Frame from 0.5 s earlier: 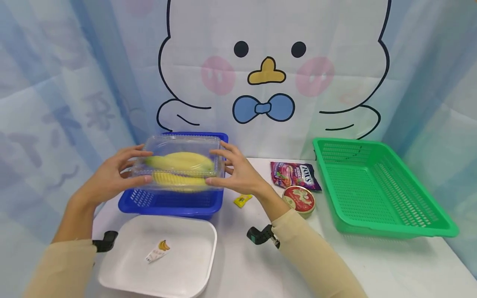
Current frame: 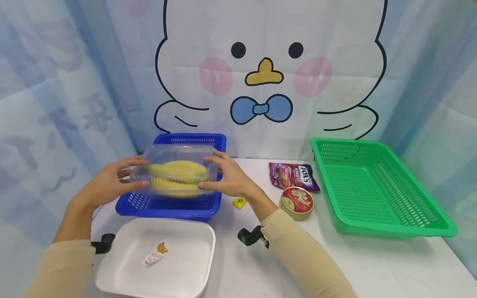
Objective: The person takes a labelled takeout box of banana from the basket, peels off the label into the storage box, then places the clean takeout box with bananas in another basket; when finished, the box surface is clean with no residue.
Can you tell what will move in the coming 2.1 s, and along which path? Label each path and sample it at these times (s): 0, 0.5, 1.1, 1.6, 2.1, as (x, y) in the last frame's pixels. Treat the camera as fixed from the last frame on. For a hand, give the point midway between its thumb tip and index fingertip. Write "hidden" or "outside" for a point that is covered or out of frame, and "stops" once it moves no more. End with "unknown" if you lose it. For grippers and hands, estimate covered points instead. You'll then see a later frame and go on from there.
clear plastic takeout box with bananas: (177, 171) (177, 174) (179, 182) stops
left hand: (152, 174) (153, 180) (153, 182) (153, 191) (151, 192)
right hand: (203, 171) (202, 176) (202, 185) stops

